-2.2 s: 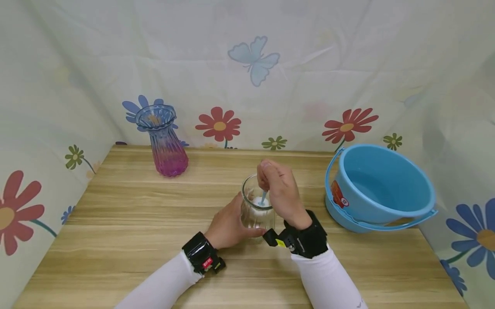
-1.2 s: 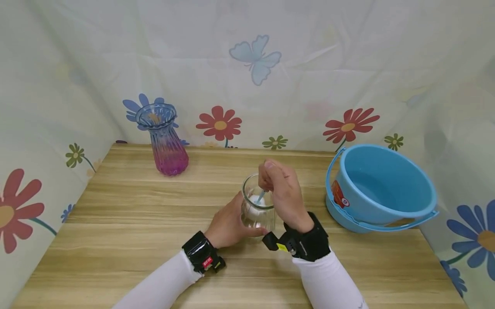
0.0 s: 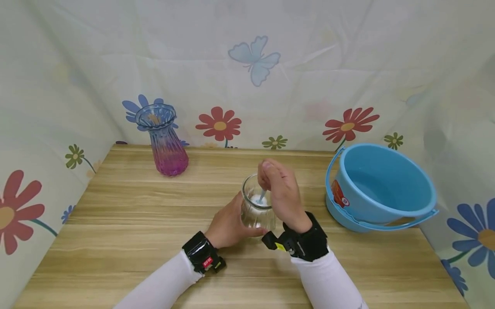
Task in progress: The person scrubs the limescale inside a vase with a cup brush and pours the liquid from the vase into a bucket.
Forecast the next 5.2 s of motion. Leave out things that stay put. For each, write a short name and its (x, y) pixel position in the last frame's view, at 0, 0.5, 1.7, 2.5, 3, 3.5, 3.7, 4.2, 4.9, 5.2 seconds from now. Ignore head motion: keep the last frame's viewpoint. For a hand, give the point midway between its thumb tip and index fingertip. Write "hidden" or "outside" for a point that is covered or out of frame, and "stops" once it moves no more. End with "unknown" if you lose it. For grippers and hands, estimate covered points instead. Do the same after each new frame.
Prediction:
cup brush with white sponge head and blue handle: (264, 193) (259, 197) (259, 196) (255, 198) (255, 198) (256, 200) (256, 200) (259, 202) (264, 198) (260, 196)
right hand: (270, 173) (261, 175) (270, 176) (258, 176) (261, 178) (264, 178) (264, 180) (263, 182) (267, 177) (265, 177)

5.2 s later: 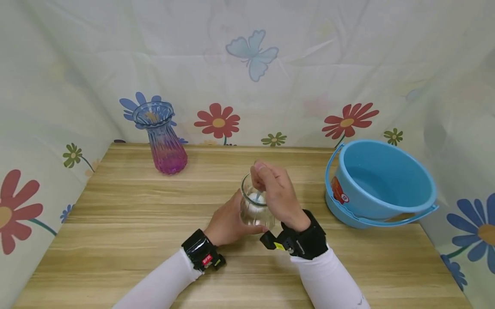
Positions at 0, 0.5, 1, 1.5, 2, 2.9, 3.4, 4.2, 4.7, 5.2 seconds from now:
cup brush with white sponge head and blue handle: (259, 194) (255, 197) (259, 200) (264, 196) (257, 195) (265, 196) (261, 194) (261, 196) (265, 189) (264, 183)
right hand: (264, 175) (265, 177) (261, 178) (265, 174) (264, 175) (266, 174) (263, 174) (267, 172) (268, 165) (267, 156)

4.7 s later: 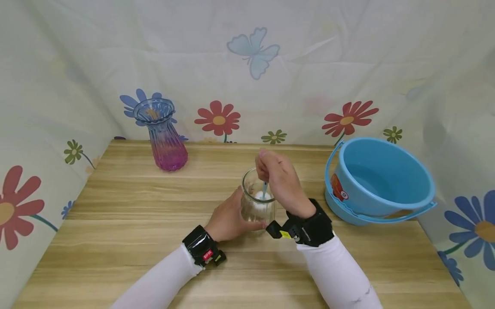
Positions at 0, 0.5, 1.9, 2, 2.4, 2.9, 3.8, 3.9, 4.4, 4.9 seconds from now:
cup brush with white sponge head and blue handle: (265, 186) (265, 180) (259, 182) (258, 180) (257, 178) (250, 188) (268, 172) (267, 171) (263, 181) (265, 186)
right hand: (269, 163) (268, 153) (256, 158) (259, 155) (261, 151) (249, 164) (274, 142) (274, 142) (265, 154) (269, 157)

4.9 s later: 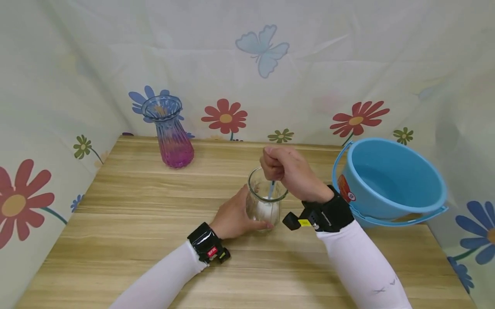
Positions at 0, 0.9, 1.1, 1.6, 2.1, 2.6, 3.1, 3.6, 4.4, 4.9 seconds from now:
cup brush with white sponge head and blue handle: (272, 186) (276, 176) (274, 179) (267, 184) (260, 188) (269, 189) (271, 185) (263, 185) (269, 187) (277, 180)
right hand: (277, 157) (290, 148) (280, 154) (271, 161) (267, 164) (272, 164) (273, 162) (268, 163) (277, 162) (297, 154)

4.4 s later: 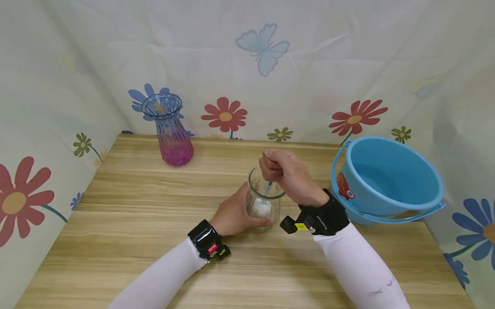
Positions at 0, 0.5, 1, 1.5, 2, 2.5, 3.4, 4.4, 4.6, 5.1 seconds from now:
cup brush with white sponge head and blue handle: (269, 185) (278, 178) (285, 172) (302, 159) (328, 137) (322, 138) (312, 150) (312, 174) (311, 179) (307, 179)
right hand: (276, 160) (297, 152) (313, 146) (347, 128) (397, 101) (353, 107) (313, 144) (308, 173) (308, 178) (307, 187)

